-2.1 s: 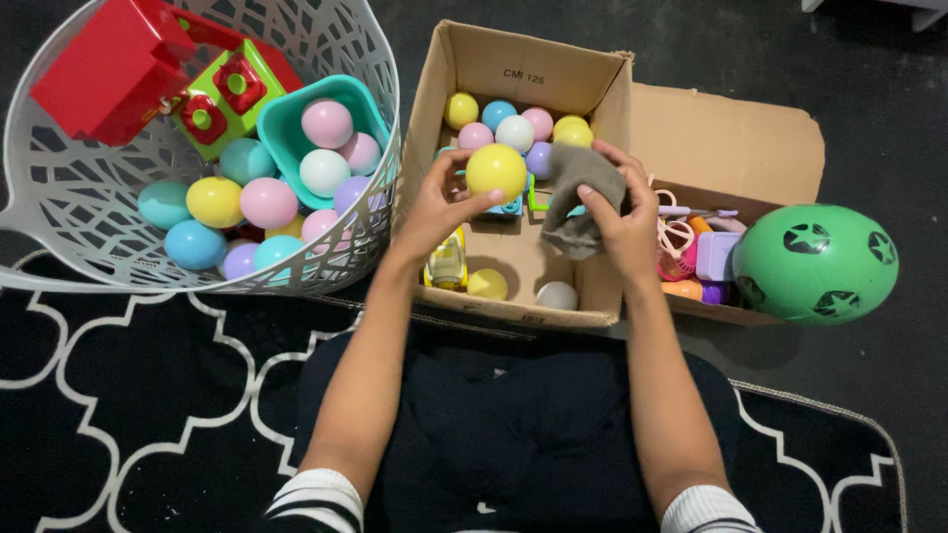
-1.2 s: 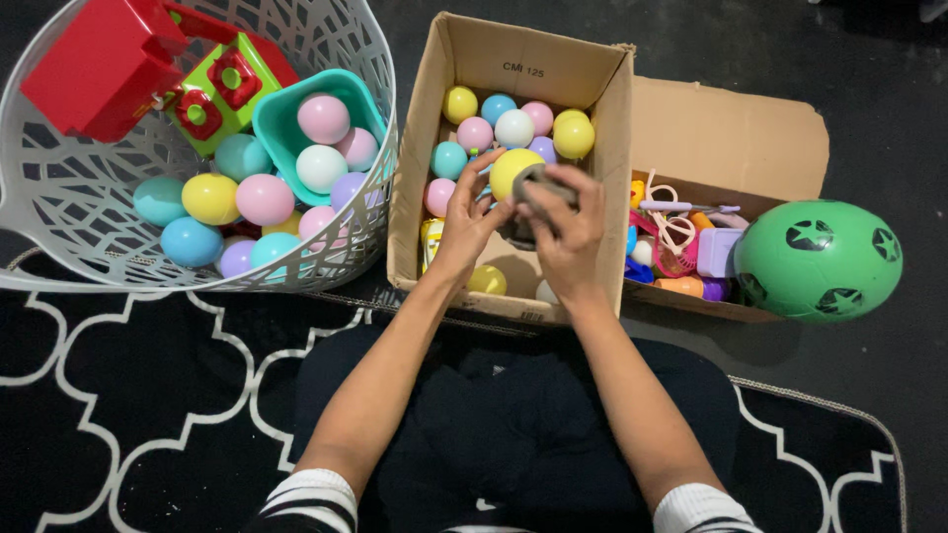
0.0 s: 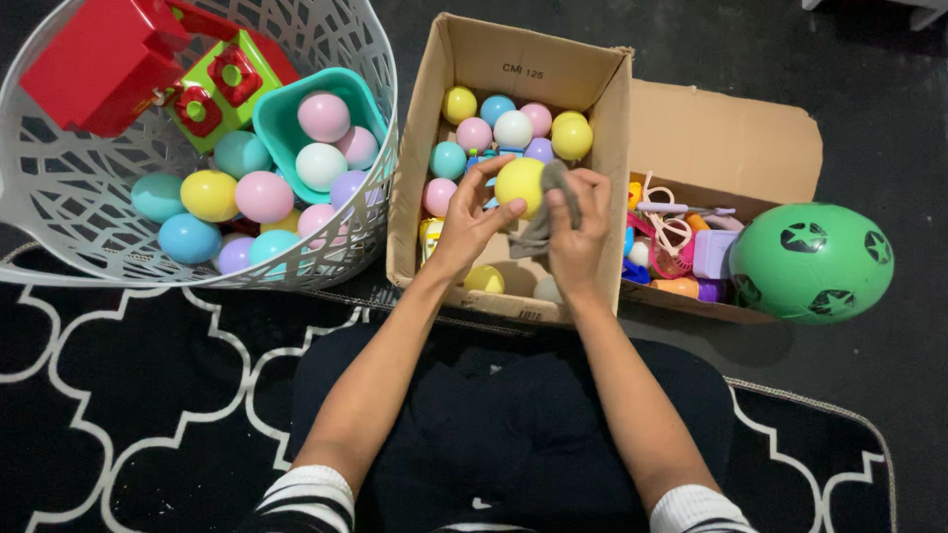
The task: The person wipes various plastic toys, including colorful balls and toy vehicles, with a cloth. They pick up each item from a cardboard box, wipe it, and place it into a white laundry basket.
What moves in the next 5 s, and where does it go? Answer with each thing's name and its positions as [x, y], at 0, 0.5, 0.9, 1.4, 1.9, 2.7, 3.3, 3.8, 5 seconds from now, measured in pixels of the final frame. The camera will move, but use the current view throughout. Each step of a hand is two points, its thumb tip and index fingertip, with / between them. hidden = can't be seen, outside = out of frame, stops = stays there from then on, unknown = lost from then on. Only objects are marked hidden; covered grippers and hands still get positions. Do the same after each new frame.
yellow plastic ball: [523, 187] [520, 193] [520, 190] [517, 178] [530, 198] [532, 205] [532, 204] [513, 192] [509, 172]
left hand: [521, 205]/[512, 159] [519, 202]/[513, 163] [516, 194]/[517, 158] [490, 177]/[500, 150] [526, 212]/[520, 157] [533, 227]/[528, 168] [534, 231]/[530, 173] [512, 192]/[519, 161] [498, 191]/[493, 167]
right hand: [551, 190]/[556, 174] [553, 187]/[562, 174] [540, 202]/[549, 187] [547, 198]/[555, 187] [578, 177]/[575, 169] [564, 181]/[554, 175] [564, 176]/[554, 170] [531, 201]/[538, 184] [533, 194]/[543, 173]

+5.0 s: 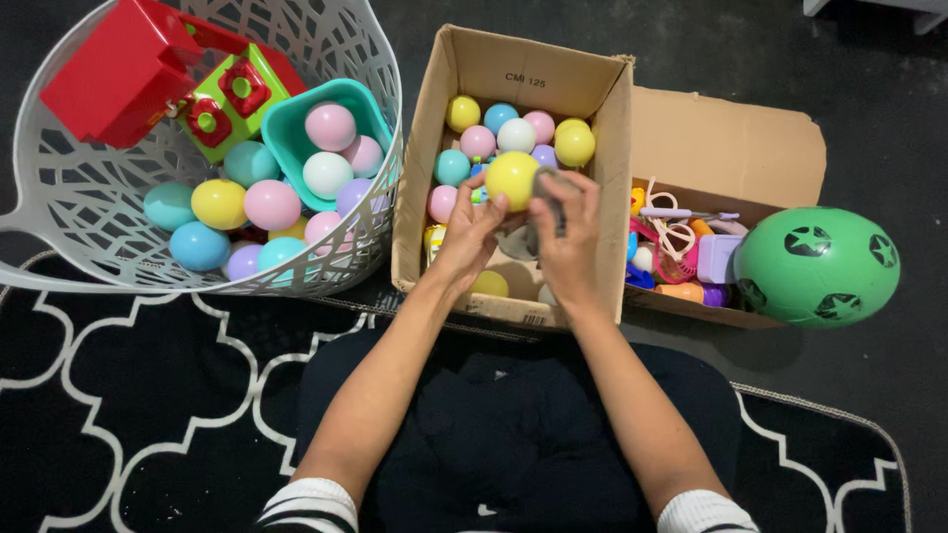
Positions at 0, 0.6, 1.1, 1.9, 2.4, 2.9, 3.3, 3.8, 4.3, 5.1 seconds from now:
yellow plastic ball: [512, 181] [538, 214] [329, 171] [319, 184] stops
white plastic ball: [515, 136] [515, 136] [515, 136] [515, 136] [532, 144] [533, 135] [523, 189] [533, 207] [538, 215] [520, 206]
grey cloth: [545, 207] [565, 227] [547, 227] [568, 216] [562, 219] [563, 226] [545, 213] [558, 222] [563, 233] [552, 212]
left hand: [502, 200]/[496, 176] [536, 250]/[546, 196] [350, 210]/[302, 144] [495, 181]/[500, 153] [541, 160]/[533, 123] [543, 146]/[527, 110] [516, 201]/[512, 166] [531, 223]/[530, 175] [537, 241]/[529, 183] [512, 206]/[518, 178]
right hand: [536, 202]/[545, 182] [577, 189]/[569, 186] [563, 193]/[558, 187] [553, 214]/[557, 202] [543, 226]/[548, 209] [548, 213]/[553, 198] [528, 222]/[533, 199] [567, 189]/[564, 177] [578, 185]/[563, 180] [537, 209]/[537, 191]

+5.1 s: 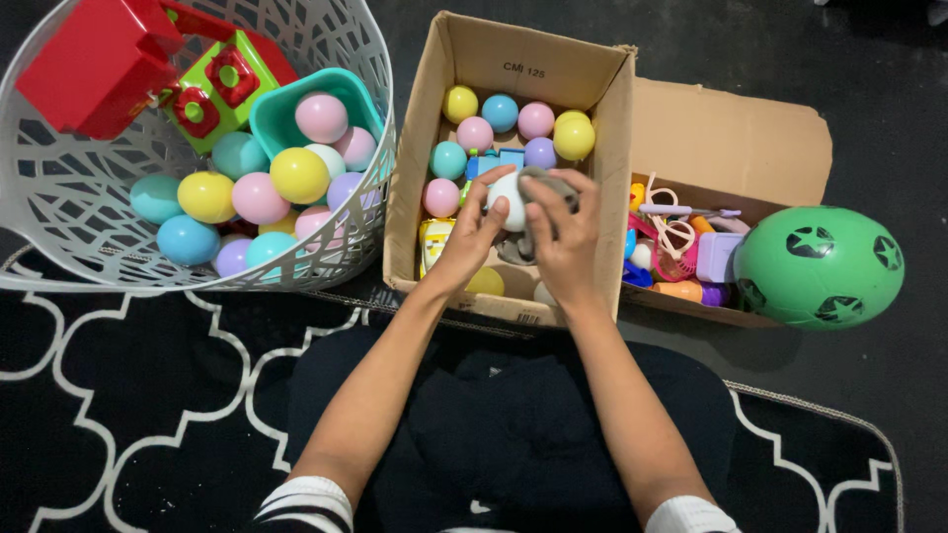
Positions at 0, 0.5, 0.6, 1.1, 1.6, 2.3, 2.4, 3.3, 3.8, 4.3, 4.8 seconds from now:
white plastic ball: [512, 200] [511, 187] [521, 195] [506, 193] [500, 177] [506, 180] [508, 179] [533, 204] [510, 183] [506, 190] [522, 186]
grey cloth: [544, 207] [538, 219] [548, 218] [539, 209] [516, 210] [549, 210] [539, 209] [550, 228] [532, 209] [523, 200] [535, 225]
left hand: [504, 201]/[511, 170] [497, 198]/[497, 163] [513, 212]/[508, 171] [511, 208]/[502, 170] [474, 182]/[481, 159] [491, 187]/[497, 145] [504, 192]/[499, 145] [527, 234]/[526, 180] [500, 189]/[505, 152] [506, 201]/[508, 164] [489, 184]/[515, 153]
right hand: [529, 204]/[529, 185] [541, 199]/[543, 181] [559, 187]/[557, 171] [532, 202]/[533, 186] [506, 223]/[494, 205] [542, 198]/[546, 178] [521, 218]/[525, 196] [571, 189]/[558, 173] [511, 220]/[513, 192] [514, 171]/[516, 153] [535, 210]/[551, 169]

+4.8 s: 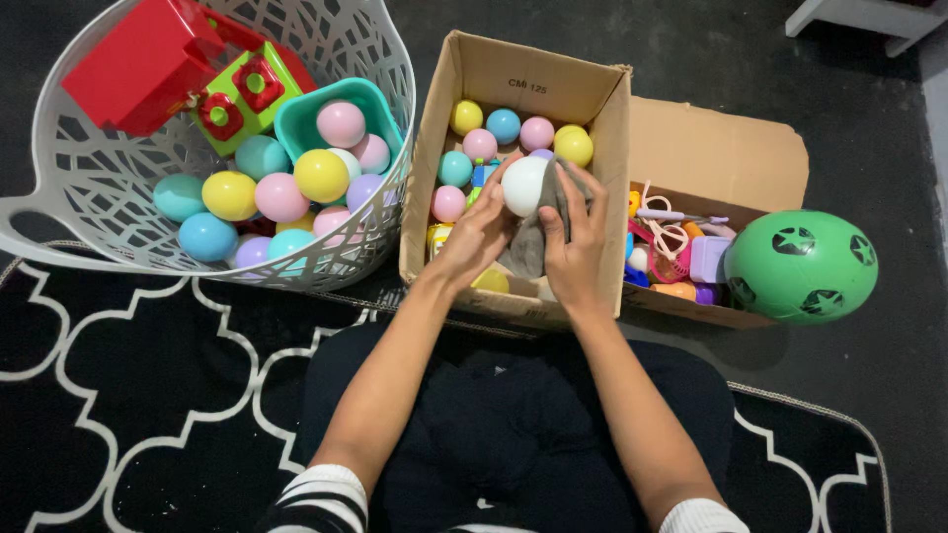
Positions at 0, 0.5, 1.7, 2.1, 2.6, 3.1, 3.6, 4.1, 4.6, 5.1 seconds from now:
white plastic ball: [529, 187] [527, 190] [354, 221] [327, 229] stops
grey cloth: [542, 222] [545, 226] [534, 240] [600, 231] [606, 222] [604, 223] [605, 225] [610, 222] [555, 246] [528, 233]
blue toy train with green crank: [486, 176] [486, 176] [486, 176] [486, 176] [524, 194] [512, 195] [516, 200] [515, 173] [519, 187] [498, 168]
left hand: [498, 184]/[521, 157] [525, 216]/[516, 167] [349, 221]/[339, 186] [470, 188]/[477, 165] [531, 210]/[535, 169] [496, 228]/[500, 172] [507, 236]/[496, 172] [518, 224]/[483, 156] [520, 244]/[496, 163] [500, 190]/[468, 155]
right hand: [542, 208]/[557, 170] [572, 188]/[561, 163] [525, 229]/[537, 201] [595, 215]/[615, 185] [603, 208]/[624, 183] [600, 210]/[621, 183] [602, 209]/[622, 183] [619, 203]/[639, 182] [542, 208]/[570, 161] [507, 240]/[516, 201]

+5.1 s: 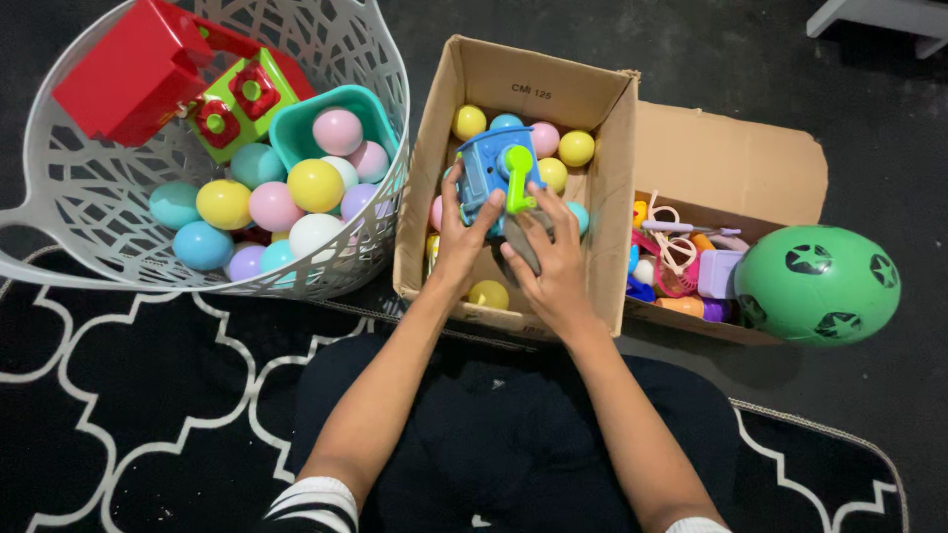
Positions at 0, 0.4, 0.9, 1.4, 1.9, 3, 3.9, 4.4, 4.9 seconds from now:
grey cloth: [526, 241] [536, 244] [548, 244] [550, 196] [573, 211] [588, 224] [541, 235] [539, 252] [540, 243]
blue toy train with green crank: [496, 173] [494, 178] [497, 183] [509, 190] [518, 200] [524, 203] [501, 189] [485, 180] [506, 195]
left hand: [497, 196]/[467, 159] [491, 197]/[460, 161] [496, 208]/[462, 157] [511, 213]/[479, 165] [531, 226]/[497, 167] [528, 232]/[500, 169] [483, 209]/[461, 158] [446, 201]/[495, 178] [496, 219]/[501, 163]
right hand: [504, 248]/[512, 209] [522, 254]/[520, 221] [537, 243]/[533, 212] [536, 211]/[531, 179] [559, 237]/[549, 212] [584, 194]/[585, 180] [531, 240]/[534, 203] [531, 244]/[552, 214] [531, 261]/[517, 245]

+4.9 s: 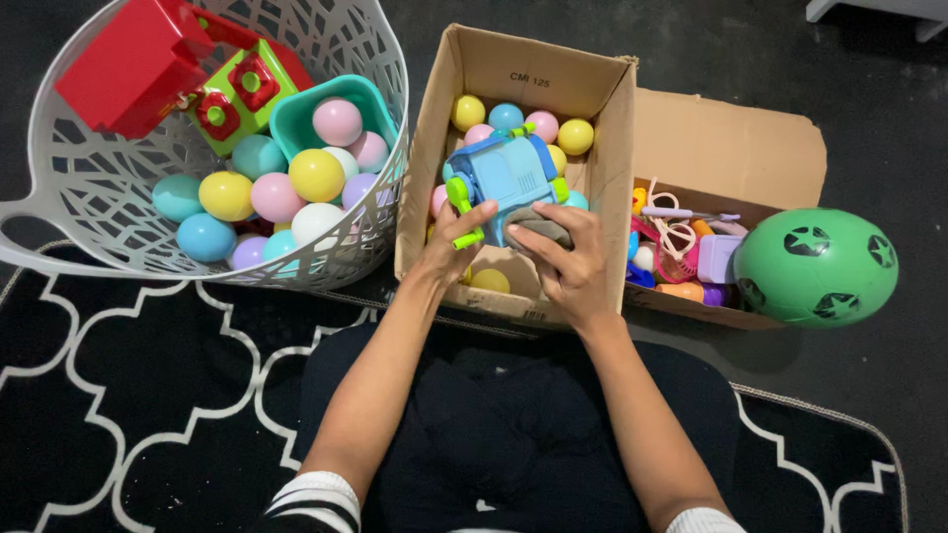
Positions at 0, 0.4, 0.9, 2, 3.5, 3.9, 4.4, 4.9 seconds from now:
grey cloth: [538, 230] [585, 211] [569, 180] [517, 232] [562, 244] [579, 229] [594, 220] [554, 233]
blue toy train with green crank: [504, 182] [507, 189] [515, 212] [489, 176] [502, 196] [508, 204] [537, 185] [500, 196]
left hand: [494, 205]/[498, 151] [498, 211]/[497, 171] [524, 240]/[498, 168] [465, 185]/[470, 168] [480, 210]/[458, 165] [475, 216]/[478, 160] [506, 198]/[502, 166] [468, 182]/[492, 174]
right hand: [529, 248]/[515, 231] [571, 207]/[570, 182] [551, 194]/[545, 165] [505, 244]/[499, 231] [569, 215]/[578, 193] [545, 257]/[565, 179] [535, 232]/[598, 175] [531, 231]/[542, 192]

